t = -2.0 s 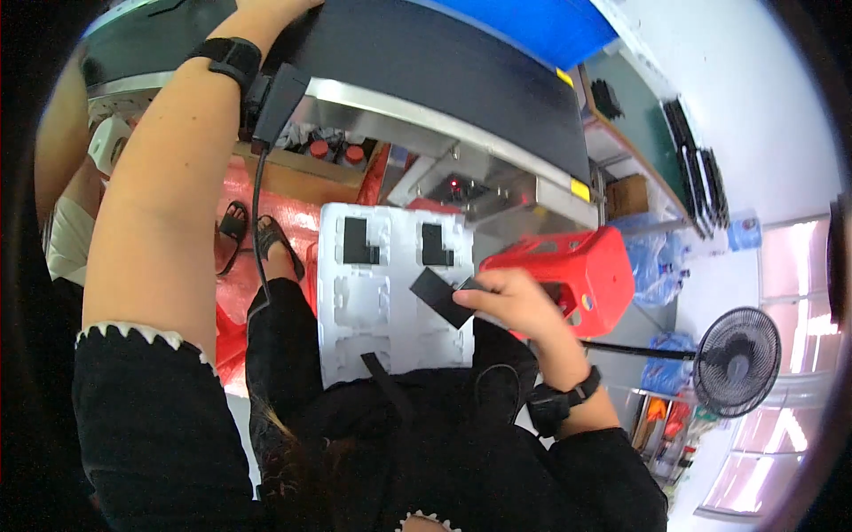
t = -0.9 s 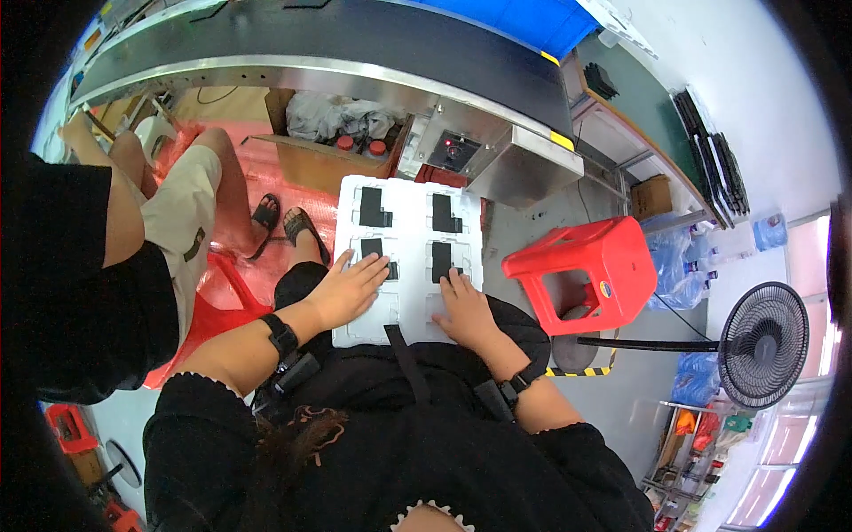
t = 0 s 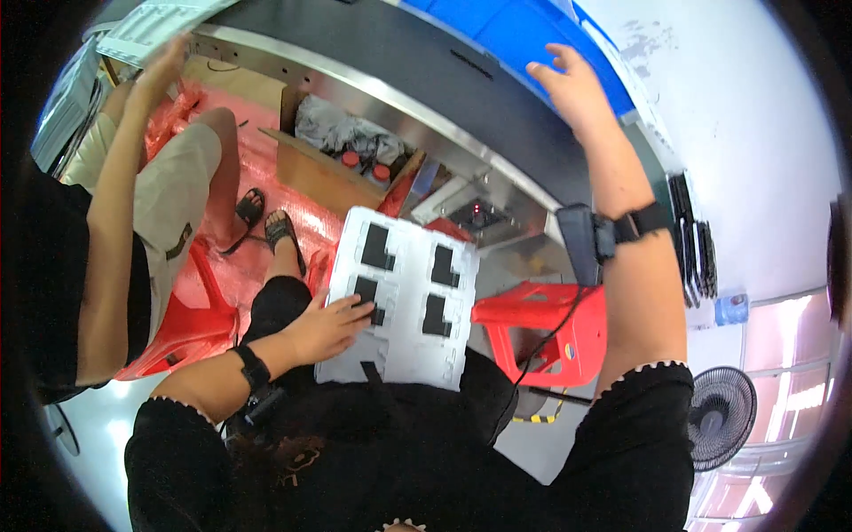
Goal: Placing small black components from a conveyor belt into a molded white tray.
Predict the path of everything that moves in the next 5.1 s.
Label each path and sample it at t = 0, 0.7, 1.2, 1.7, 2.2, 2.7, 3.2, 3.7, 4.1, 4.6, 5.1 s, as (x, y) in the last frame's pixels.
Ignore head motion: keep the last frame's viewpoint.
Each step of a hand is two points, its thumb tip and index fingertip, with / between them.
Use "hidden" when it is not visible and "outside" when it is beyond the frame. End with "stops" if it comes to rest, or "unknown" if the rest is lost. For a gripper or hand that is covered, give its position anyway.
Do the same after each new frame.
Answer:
black L-shaped component: (471, 63) (554, 142) (428, 363) (421, 358) (424, 358) (425, 359) hidden hidden hidden hidden hidden
black L-shaped component: hidden hidden (479, 208) (362, 359) (358, 356) (358, 356) hidden hidden hidden hidden hidden
white molded tray: (162, 24) (162, 24) (162, 24) (162, 24) (162, 24) (440, 151) (361, 317) (401, 305) (390, 311) (391, 322) (391, 322)
black L-shaped component: hidden hidden hidden hidden hidden hidden (568, 215) (568, 215) (568, 215) (568, 215) (546, 112)
black L-shaped component: hidden hidden hidden hidden hidden hidden (279, 21) (279, 21) (279, 21) (279, 21) (454, 32)
left hand: (349, 342)/(368, 322) (457, 20)/outside (462, 220)/(484, 174) (339, 369)/(364, 347) (379, 336)/(380, 309) (341, 153)/(367, 150) (264, 299)/(285, 299) (335, 298)/(332, 289) (322, 304)/(314, 315) (395, 149)/(387, 149) (442, 43)/(412, 25)
right hand: (530, 66)/(551, 46) (555, 157)/(569, 167) (447, 371)/(442, 385) (419, 394)/(424, 375) (425, 401)/(423, 379) (424, 400)/(426, 376) (479, 325)/(441, 335) (454, 329)/(460, 332) (437, 352)/(437, 357) (574, 253)/(565, 260) (556, 137)/(557, 113)

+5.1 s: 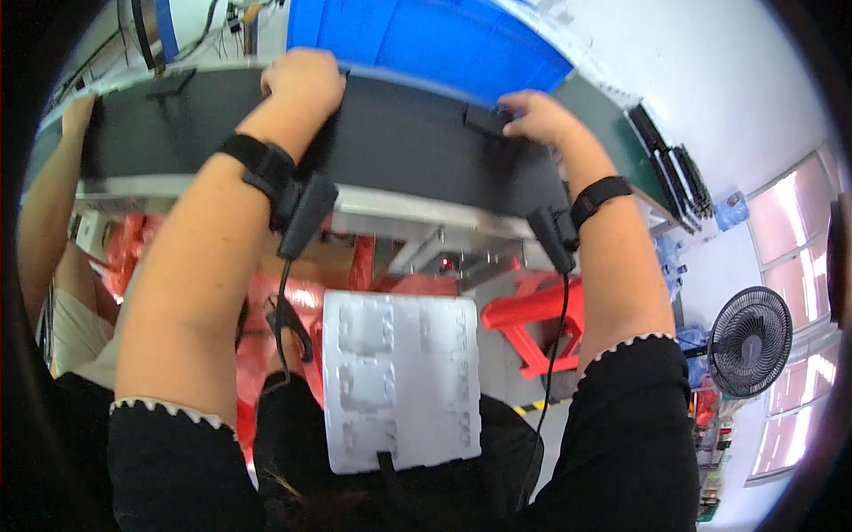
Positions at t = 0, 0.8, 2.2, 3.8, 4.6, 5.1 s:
black L-shaped component: (487, 121) (442, 324) (448, 336) stops
black L-shaped component: (338, 80) (383, 342) (370, 338) stops
black L-shaped component: (169, 84) (169, 84) (169, 84) (437, 378) (452, 387) (452, 387)
black L-shaped component: hidden (127, 101) (127, 101) (366, 391) (366, 384) (374, 394)
left hand: (346, 80)/(308, 73) (357, 344)/(361, 315) (316, 118)/(307, 137) (364, 414)/(363, 381) (353, 421)/(366, 397) (469, 158)/(439, 143)
right hand: (509, 133)/(500, 104) (441, 325)/(456, 337) (544, 226)/(541, 227) (443, 385)/(457, 383) (476, 359)/(491, 357) (504, 112)/(504, 76)

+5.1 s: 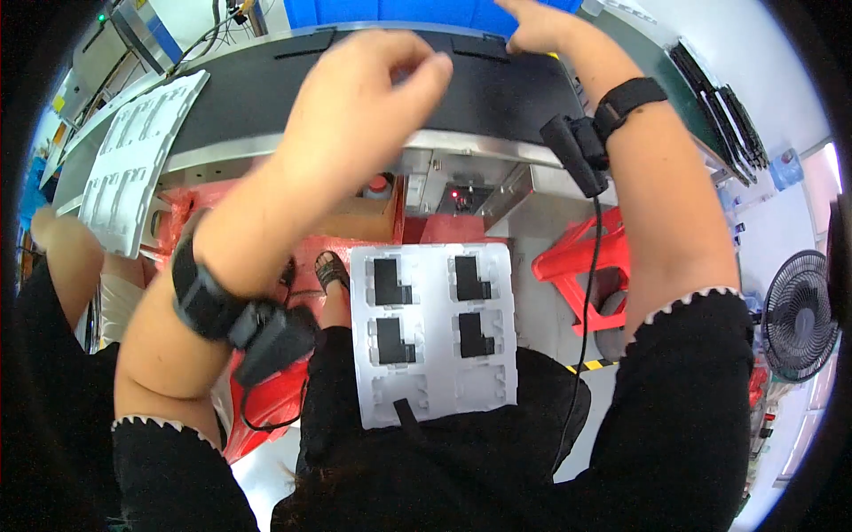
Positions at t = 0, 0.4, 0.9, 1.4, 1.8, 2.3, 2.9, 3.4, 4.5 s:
black L-shaped component: (479, 48) (550, 40) (535, 365) (500, 370) (470, 373) (475, 372) (485, 417) hidden hidden
black L-shaped component: (304, 45) (349, 48) (395, 55) (573, 172) (411, 397) (408, 396) (406, 411) hidden hidden
white molded tray: (137, 157) (137, 157) (137, 157) (137, 157) (137, 157) (137, 157) (475, 209) (421, 340) (432, 331)
left hand: (430, 73)/(406, 68) (376, 26)/(340, 20) (505, 36)/outside (550, 147)/(534, 105) (390, 405)/(421, 376) (397, 401)/(410, 381) (381, 349)/(381, 306) (325, 329)/(335, 326) (361, 337)/(342, 331)
right hand: (501, 40)/(495, 6) (557, 54)/(568, 26) (558, 377)/(568, 374) (502, 382)/(515, 385) (476, 389)/(493, 387) (482, 417)/(481, 390) (478, 309)/(479, 262) (446, 377)/(451, 344) (539, 38)/(559, 41)

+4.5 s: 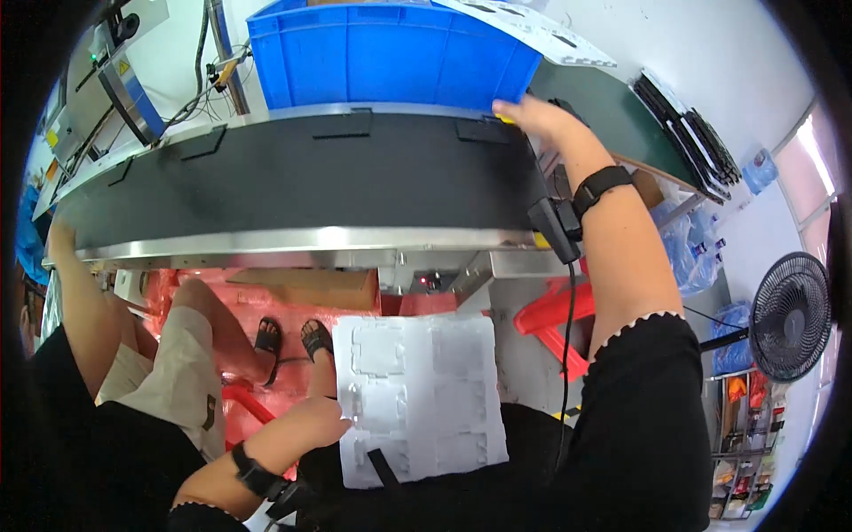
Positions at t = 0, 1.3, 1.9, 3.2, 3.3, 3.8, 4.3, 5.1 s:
black L-shaped component: (482, 130) (444, 345) (446, 347) (446, 347) (446, 347) (443, 344) (441, 350) (449, 357)
black L-shaped component: (342, 125) (384, 360) (372, 352) stops
black L-shaped component: (204, 144) (204, 144) (204, 144) (445, 400) (446, 402) (452, 412) stops
black L-shaped component: (120, 173) (120, 173) (120, 173) (371, 414) (368, 415) (375, 403) stops
black L-shaped component: hidden (274, 169) (274, 169) (274, 169) (274, 169) (274, 169) (274, 169) (506, 131)
black L-shaped component: hidden hidden hidden (169, 197) (169, 197) (169, 197) (169, 197) (351, 187)
left hand: (347, 410)/(329, 404) (377, 383)/(392, 334) (364, 376)/(383, 350) (366, 433)/(383, 393) (361, 433)/(381, 397) (366, 426)/(376, 398) (376, 385)/(371, 357) (404, 125)/(359, 113)
right hand: (495, 110)/(515, 107) (457, 362)/(453, 367) (484, 117)/(486, 75) (452, 415)/(472, 415) (454, 413)/(470, 410) (451, 379)/(452, 356) (455, 366)/(458, 350) (515, 120)/(533, 131)

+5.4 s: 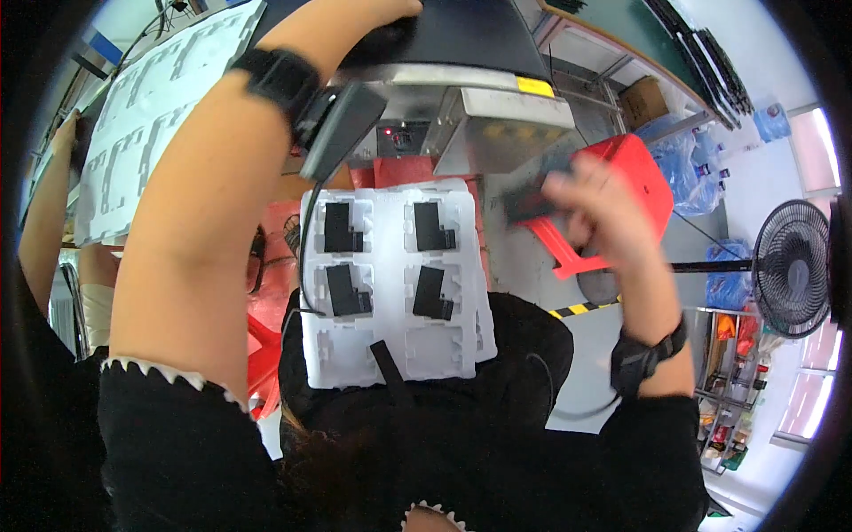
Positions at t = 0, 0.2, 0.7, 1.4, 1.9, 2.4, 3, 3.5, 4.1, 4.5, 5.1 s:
white molded tray: (390, 286) (390, 286) (390, 286) (404, 282) (408, 276) (408, 285) (408, 285) hidden hidden hidden hidden
black L-shaped component: (431, 294) (431, 294) (431, 294) (431, 294) (431, 294) (444, 270) (450, 274) hidden hidden hidden hidden
black L-shaped component: (535, 197) (483, 340) (455, 375) (454, 337) (456, 335) (456, 335) (456, 335) hidden hidden hidden hidden
black L-shaped component: (386, 40) (446, 194) (360, 350) (371, 342) (371, 342) hidden hidden hidden hidden hidden hidden
white molded tray: (153, 113) (153, 113) (153, 113) (153, 113) (472, 84) (521, 165) (741, 358) (425, 279) (403, 289) (407, 282) (406, 280)
black L-shaped component: hidden hidden hidden (128, 74) (128, 74) (128, 74) (128, 74) (128, 74) (128, 74) (580, 13) (444, 209)
left hand: (416, 1)/outside (440, 223)/(472, 139) (352, 365)/(367, 336) (336, 315)/(331, 300) (346, 330)/(325, 303) (442, 315)/(458, 279) (431, 259)/(421, 212) (326, 249)/(327, 236) (337, 246)/(312, 223) (338, 239)/(314, 220) (338, 251)/(321, 230)
right hand: (555, 184)/(575, 195) (489, 333)/(491, 339) (468, 346)/(459, 364) (462, 332)/(495, 300) (649, 112)/(613, 116) (655, 202)/(630, 171) (709, 352)/(705, 299) (495, 448)/(492, 417) outside/(536, 8) (599, 3)/(601, 13) (450, 222)/(455, 234)

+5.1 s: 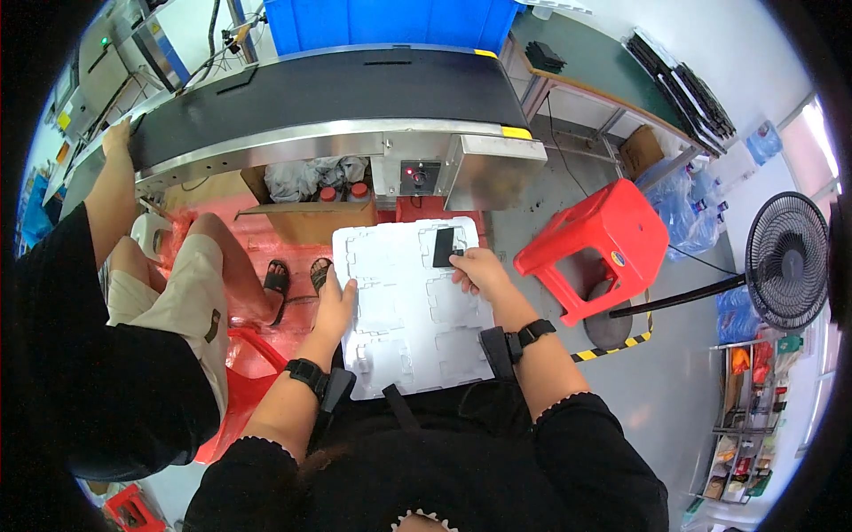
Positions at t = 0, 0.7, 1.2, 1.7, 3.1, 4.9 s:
black L-shaped component: (387, 57) (387, 57) (508, 94) (456, 300) stops
black L-shaped component: (234, 81) (234, 81) (364, 62) (376, 260) (374, 259) (374, 253)
black L-shaped component: hidden (188, 88) (188, 88) (188, 88) (188, 88) (399, 336)
left hand: (354, 281)/(340, 263) (337, 74)/(328, 47) (367, 64)/(352, 48) (370, 276)/(388, 243) (439, 330)/(451, 317) (377, 270)/(360, 237)
right hand: (452, 257)/(457, 269) (516, 42)/(531, 48) (538, 74)/(544, 94) (462, 317)/(470, 324) (461, 275)/(453, 261) (409, 341)/(413, 346)

